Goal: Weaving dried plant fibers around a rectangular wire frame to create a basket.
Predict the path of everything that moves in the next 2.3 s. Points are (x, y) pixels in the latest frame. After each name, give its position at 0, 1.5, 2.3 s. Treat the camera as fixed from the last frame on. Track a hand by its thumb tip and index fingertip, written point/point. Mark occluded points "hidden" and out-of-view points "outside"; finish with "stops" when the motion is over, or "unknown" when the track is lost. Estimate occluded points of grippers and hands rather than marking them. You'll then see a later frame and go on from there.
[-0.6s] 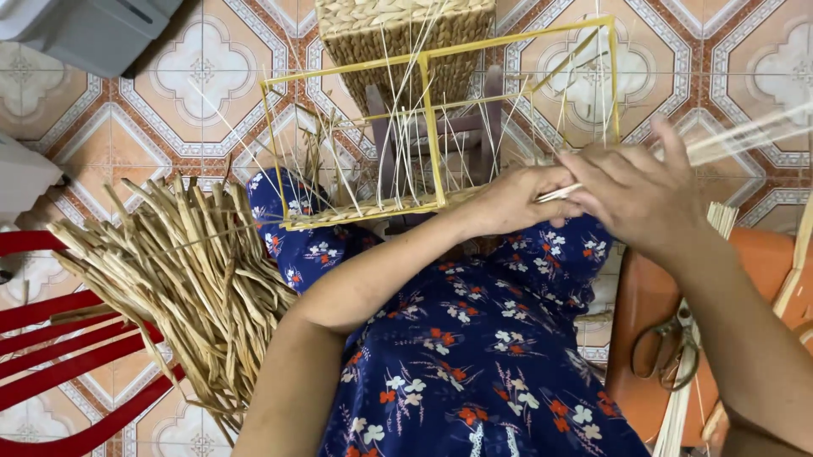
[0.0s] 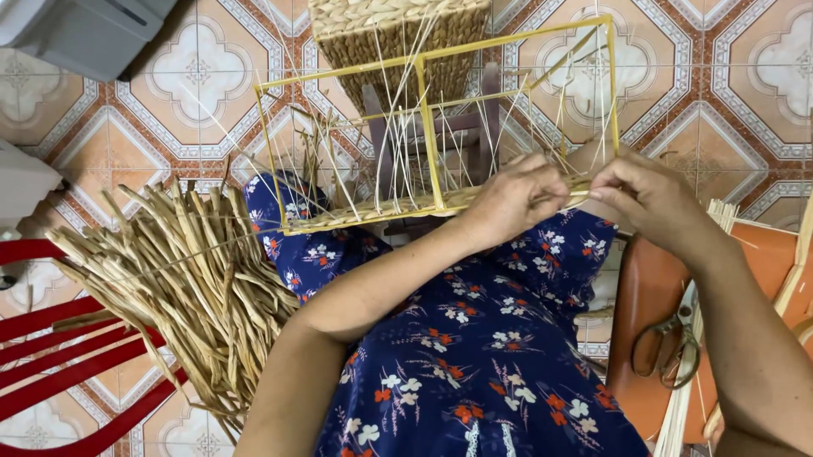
bunch of thin pale fiber strands: (578, 197) (566, 178) (499, 107)
left hand: (559, 203)/(553, 202) (569, 180)/(562, 185) (509, 81)/(527, 83)
right hand: (596, 193)/(600, 188) (602, 195)/(592, 217) (607, 186)/(610, 160)

